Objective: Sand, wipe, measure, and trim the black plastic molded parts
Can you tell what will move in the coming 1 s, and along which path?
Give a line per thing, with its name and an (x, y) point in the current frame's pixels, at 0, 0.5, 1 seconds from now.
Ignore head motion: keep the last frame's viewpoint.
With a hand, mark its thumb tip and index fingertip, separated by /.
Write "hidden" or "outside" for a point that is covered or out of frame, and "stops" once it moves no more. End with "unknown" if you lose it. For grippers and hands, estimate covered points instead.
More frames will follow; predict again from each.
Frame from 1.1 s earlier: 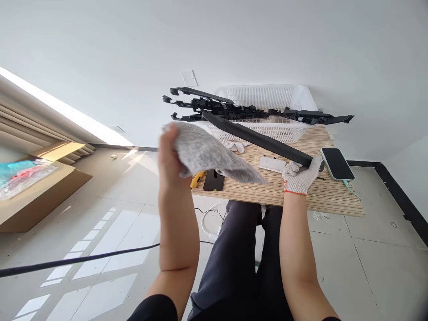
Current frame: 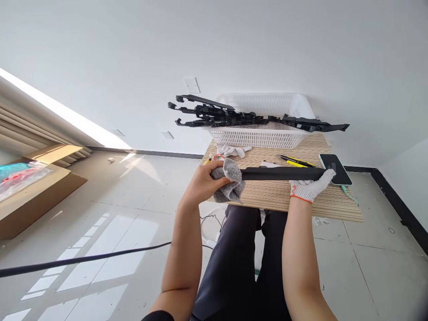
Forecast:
long black plastic molded part: (273, 174) (278, 178) (289, 179)
grey wiping cloth: (228, 181) (228, 189) (235, 191)
left hand: (234, 177)/(232, 169) (226, 175)/(227, 180) (233, 180)/(235, 177)
right hand: (335, 170)/(318, 172) (339, 171)/(328, 166) (354, 176)/(349, 165)

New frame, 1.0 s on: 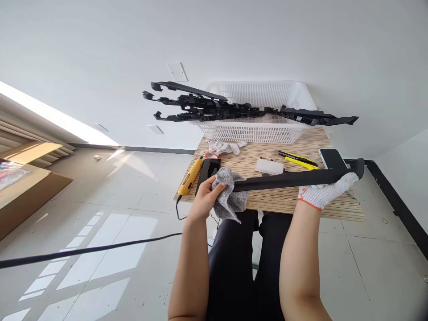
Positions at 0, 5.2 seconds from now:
grey wiping cloth: (229, 193) (284, 216)
left hand: (226, 183)/(229, 178) (264, 219)/(261, 219)

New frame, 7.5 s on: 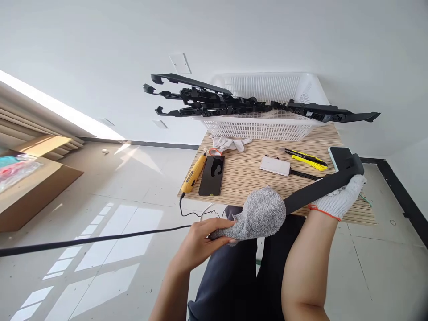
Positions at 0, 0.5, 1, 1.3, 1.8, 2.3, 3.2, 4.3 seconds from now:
long black plastic molded part: (294, 201) (298, 213) (278, 182) (271, 170) (283, 178) (268, 173) (267, 170) (266, 163)
grey wiping cloth: (259, 215) (247, 243) (207, 188) (194, 153) (200, 149) (205, 147) (206, 151) (221, 149)
left hand: (235, 241)/(233, 227) (206, 279)/(214, 253) (185, 189)/(187, 190) (176, 138)/(183, 142) unknown
right hand: (363, 179)/(346, 183) (386, 177)/(345, 187) (371, 170)/(348, 165) (377, 179)/(366, 166) (400, 181)/(381, 189) (385, 180)/(376, 186) (352, 187)/(358, 188) (362, 169)/(354, 180)

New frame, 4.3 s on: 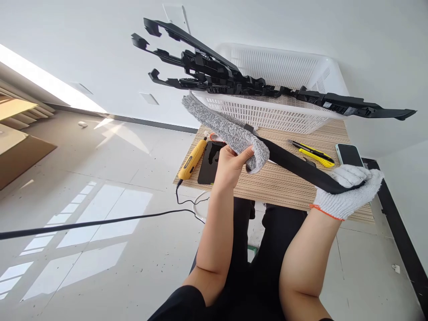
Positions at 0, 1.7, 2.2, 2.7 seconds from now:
long black plastic molded part: (278, 155) (260, 140) (259, 151) (261, 167)
grey wiping cloth: (231, 134) hidden (253, 149) (192, 149)
right hand: (378, 170)/(367, 181) (353, 159)/(342, 172) (349, 162)/(344, 175) (354, 165)/(348, 177)

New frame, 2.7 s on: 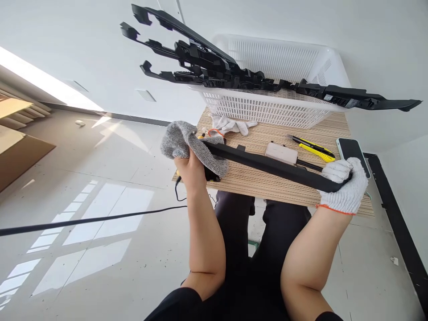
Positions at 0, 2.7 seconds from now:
long black plastic molded part: (261, 163) (204, 160)
grey wiping cloth: (189, 145) (274, 173)
left hand: (198, 138)/(201, 145) (272, 163)/(270, 156)
right hand: (356, 159)/(350, 172) (313, 144)/(305, 150)

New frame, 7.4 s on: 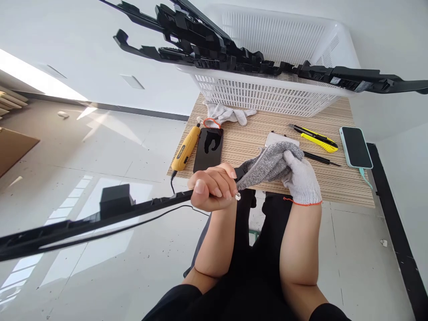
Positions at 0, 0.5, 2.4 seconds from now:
long black plastic molded part: (169, 202) (174, 203) (215, 162)
left hand: (198, 179)/(212, 193) (209, 180)/(219, 194) (227, 147)/(231, 145)

